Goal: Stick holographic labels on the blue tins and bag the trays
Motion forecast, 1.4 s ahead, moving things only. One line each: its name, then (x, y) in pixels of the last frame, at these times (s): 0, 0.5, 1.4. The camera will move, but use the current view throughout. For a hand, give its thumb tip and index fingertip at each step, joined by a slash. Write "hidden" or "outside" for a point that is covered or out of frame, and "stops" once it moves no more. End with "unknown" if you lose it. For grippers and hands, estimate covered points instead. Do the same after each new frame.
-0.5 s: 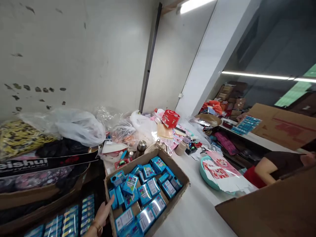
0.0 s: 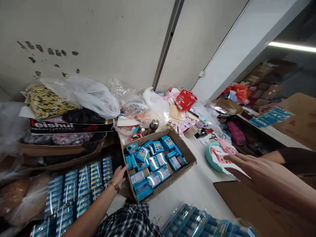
left hand: (129, 162)/(127, 165) (117, 136)/(115, 138) (143, 125)/(141, 127)
right hand: (228, 154)/(231, 155) (191, 133)/(191, 133) (173, 119)/(174, 119)

